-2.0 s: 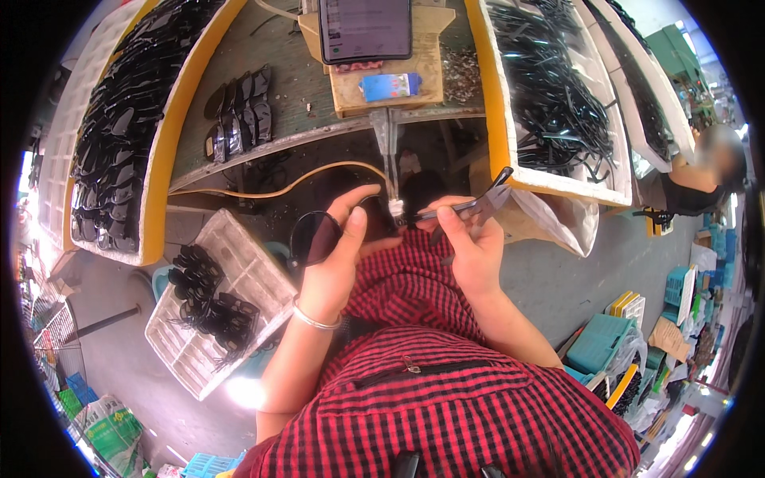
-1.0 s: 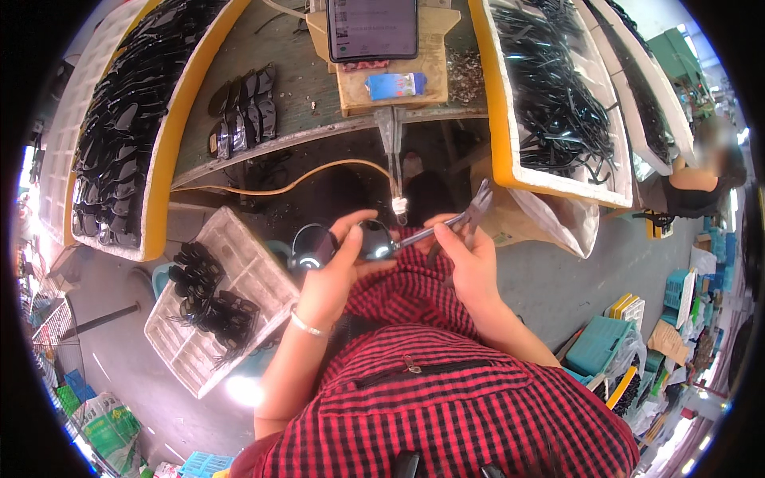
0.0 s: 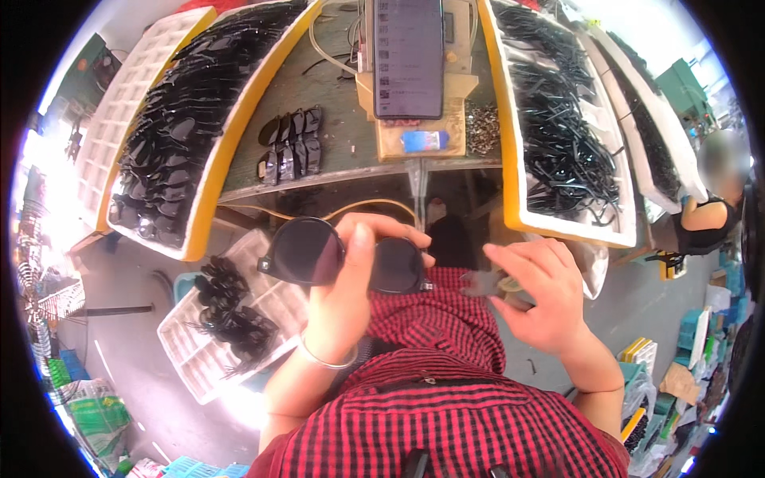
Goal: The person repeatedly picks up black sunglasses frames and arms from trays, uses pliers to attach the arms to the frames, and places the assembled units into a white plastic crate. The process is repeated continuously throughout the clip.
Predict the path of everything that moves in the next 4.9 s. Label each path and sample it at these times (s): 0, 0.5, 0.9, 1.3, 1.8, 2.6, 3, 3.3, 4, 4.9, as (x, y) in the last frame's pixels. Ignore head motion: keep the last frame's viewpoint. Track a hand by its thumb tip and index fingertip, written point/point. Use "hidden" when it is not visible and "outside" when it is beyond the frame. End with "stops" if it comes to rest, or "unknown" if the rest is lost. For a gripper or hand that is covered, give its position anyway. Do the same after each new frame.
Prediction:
metal pliers with dark handles: (490, 284) (471, 289) (495, 275) (513, 110) (538, 225) (525, 275) (523, 278) (538, 273) (602, 235) (604, 236)
black sunglasses frame: (347, 259) (351, 259) (343, 257) (299, 190) (263, 144) hidden hidden hidden hidden hidden
stack of black sunglasses frames: (290, 145) (290, 145) (290, 145) (290, 145) (290, 145) (272, 137) (271, 111) (134, 114) (167, 60) (174, 72)
left hand: (356, 222)/(400, 234) (365, 221)/(410, 233) (360, 222)/(395, 230) (322, 199)/(303, 184) (276, 138)/(246, 138) (279, 135)/(250, 118) (262, 124)/(258, 117) (158, 130)/(156, 116) (158, 71)/(172, 51) (163, 84)/(175, 60)
right hand: (501, 289)/(498, 247) (487, 298)/(480, 262) (480, 306)/(475, 277) (516, 124)/(519, 99) (519, 235)/(531, 209) (504, 292)/(509, 268) (503, 291)/(507, 269) (517, 286)/(523, 264) (583, 238)/(592, 219) (588, 232)/(596, 216)

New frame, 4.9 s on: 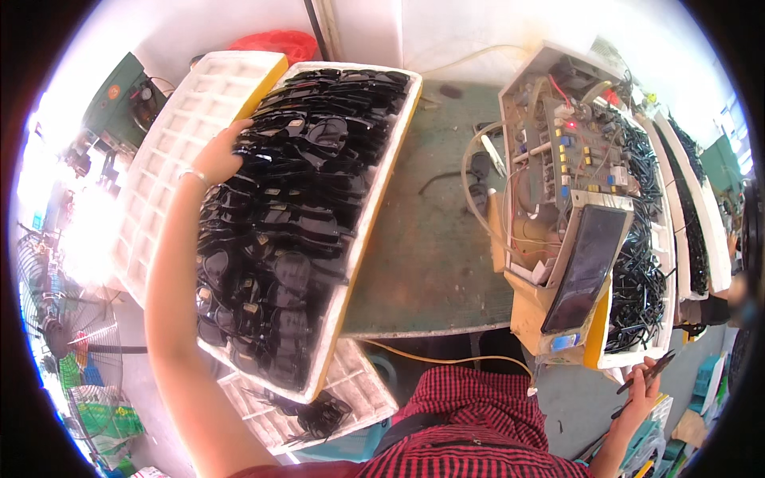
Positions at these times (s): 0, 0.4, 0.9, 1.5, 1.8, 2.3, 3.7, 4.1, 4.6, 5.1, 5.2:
metal pliers with dark handles: (648, 375) (650, 385) (643, 378) (612, 409) (615, 412) (564, 443) (564, 385) stops
black sunglasses frame: hidden hidden hidden (318, 393) (337, 396) (522, 467) (489, 390) (491, 389) (493, 392) stops
black sunglasses arm: hidden hidden hidden hidden hidden (544, 445) (557, 381) (562, 383) stops
left hand: (236, 154)/(250, 123) (230, 141)/(241, 106) (287, 456)/(287, 448) (329, 379)/(329, 385) (328, 392)/(334, 389) outside (514, 383)/(517, 374) (518, 381)/(519, 371) stops
right hand: (638, 372)/(647, 358) (644, 383)/(651, 367) (655, 372)/(651, 359) (623, 400)/(619, 389) (628, 402)/(624, 392) (552, 449)/(543, 433) (545, 387)/(540, 382) stops

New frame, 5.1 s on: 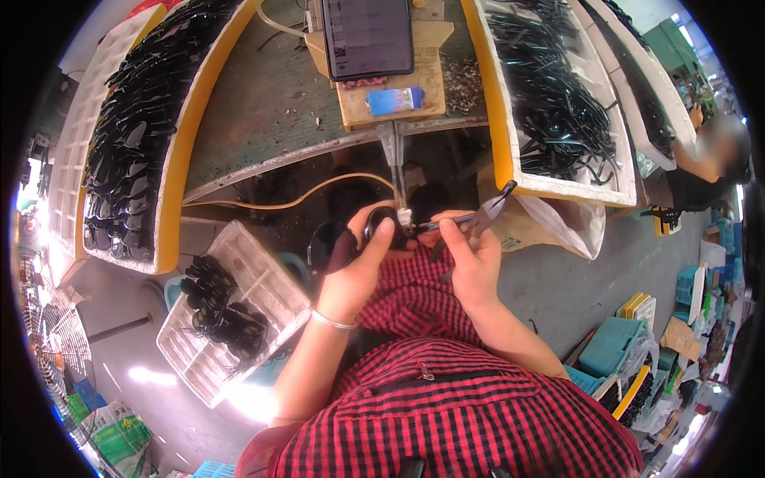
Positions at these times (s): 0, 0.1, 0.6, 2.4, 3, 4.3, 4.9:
metal pliers with dark handles: (480, 221) (481, 221) (481, 220) (501, 272) (458, 271) (502, 266) (473, 279)
black sunglasses frame: (355, 238) (355, 238) (354, 238) (306, 266) (316, 279) (271, 117) (272, 116)
left hand: (388, 220)/(396, 205) (388, 219)/(396, 205) (387, 219)/(397, 204) (343, 224)/(378, 212) (371, 238)/(398, 223) (292, 126)/(262, 119) (232, 289)/(231, 290)
right hand: (447, 223)/(439, 218) (447, 223)/(439, 218) (447, 222)/(437, 217) (492, 274)/(497, 228) (470, 280)/(455, 241) (482, 297)/(473, 261) (468, 297)/(453, 286)

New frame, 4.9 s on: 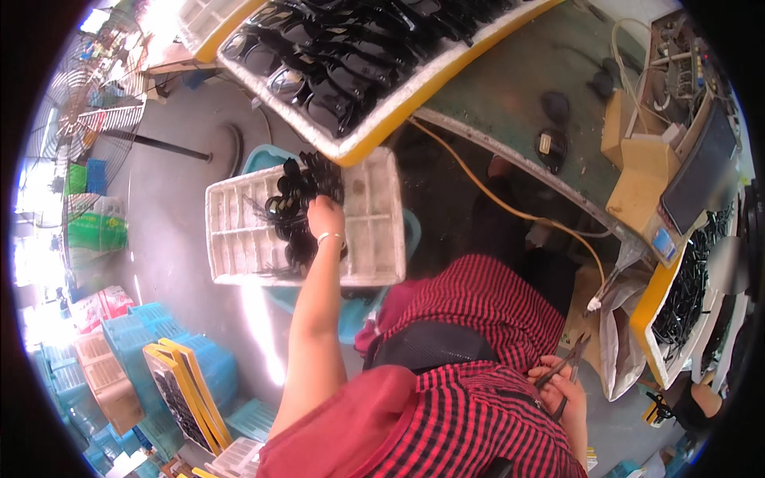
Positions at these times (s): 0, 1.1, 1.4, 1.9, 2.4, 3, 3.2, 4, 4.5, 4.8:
metal pliers with dark handles: (567, 366) (592, 396) (598, 375) (608, 331) (615, 339) (614, 340) (615, 340) (615, 339) (609, 335) (616, 367)
black sunglasses frame: (313, 203) (402, 313) (489, 358) (514, 269) (519, 267) (519, 268) (518, 267) (519, 266) (505, 268) (492, 306)
black sunglasses arm: hidden hidden (584, 370) (601, 323) (610, 328) (609, 329) (610, 329) (610, 328) (600, 329) (605, 356)
left hand: (332, 204)/(330, 203) (414, 351)/(430, 340) (526, 401)/(562, 378) (562, 283)/(569, 277) (574, 283)/(581, 275) (575, 284)/(584, 277) (575, 285)/(583, 277) (576, 286)/(584, 277) (558, 286)/(566, 279) (559, 328)/(569, 305)
right hand: (556, 377)/(547, 359) (574, 398)/(561, 372) (571, 371)/(564, 366) (592, 318)/(587, 311) (597, 321)/(593, 312) (596, 323)/(593, 312) (597, 322)/(593, 313) (597, 322)/(593, 313) (587, 325)/(583, 316) (595, 353)/(588, 345)

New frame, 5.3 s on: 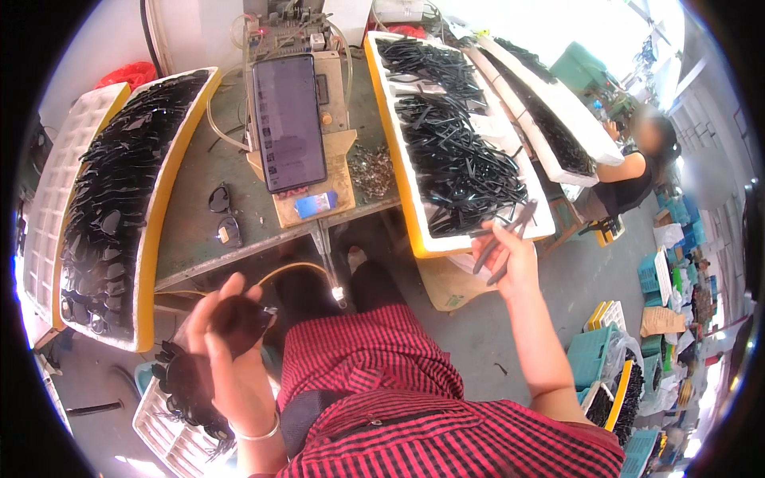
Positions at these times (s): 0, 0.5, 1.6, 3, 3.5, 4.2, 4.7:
metal pliers with dark handles: (509, 239) (415, 317) (416, 166) (417, 334) (414, 330) (445, 347) (414, 332)
black sunglasses frame: (218, 344) (270, 333) (198, 264) (215, 225) stops
black sunglasses frame: hidden hidden hidden (166, 377) (176, 379) (201, 383) (343, 380)
left hand: (203, 335)/(210, 291) (279, 310)/(299, 288) (220, 272)/(189, 257) (177, 353)/(170, 356) (179, 348)/(172, 352) (186, 384)/(190, 371) (314, 400)/(321, 372)
right hand: (499, 221)/(484, 225) (410, 326)/(400, 288) (416, 180)/(416, 153) (416, 337)/(404, 341) (416, 332)/(406, 342) (446, 356)/(427, 350) (383, 348)/(379, 350)

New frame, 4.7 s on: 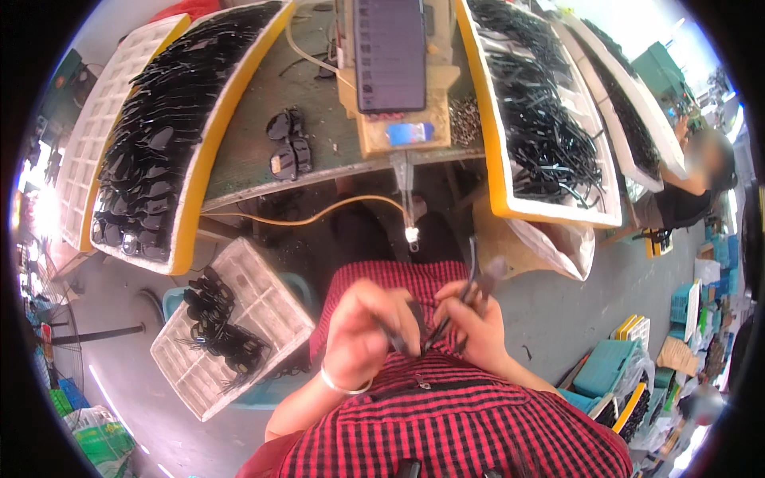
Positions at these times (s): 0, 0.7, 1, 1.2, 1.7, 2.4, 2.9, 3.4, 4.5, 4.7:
metal pliers with dark handles: (482, 290) (482, 237) (484, 238) (488, 240) (489, 237) (490, 238) (490, 238) (486, 252) (538, 216) (536, 256)
black sunglasses frame: (404, 329) (371, 245) (368, 245) (370, 247) (368, 248) (367, 248) (366, 247) (357, 270) (480, 232) (404, 222)
left hand: (378, 347)/(392, 316) (380, 230)/(396, 222) stops
right hand: (447, 301)/(442, 303) (451, 237)/(450, 235) (452, 240)/(450, 235) (454, 240)/(452, 233) (456, 239)/(452, 232) (456, 240)/(452, 233) (457, 240)/(452, 234) (452, 258)/(447, 254) (511, 246)/(509, 238) (504, 267)/(517, 227)

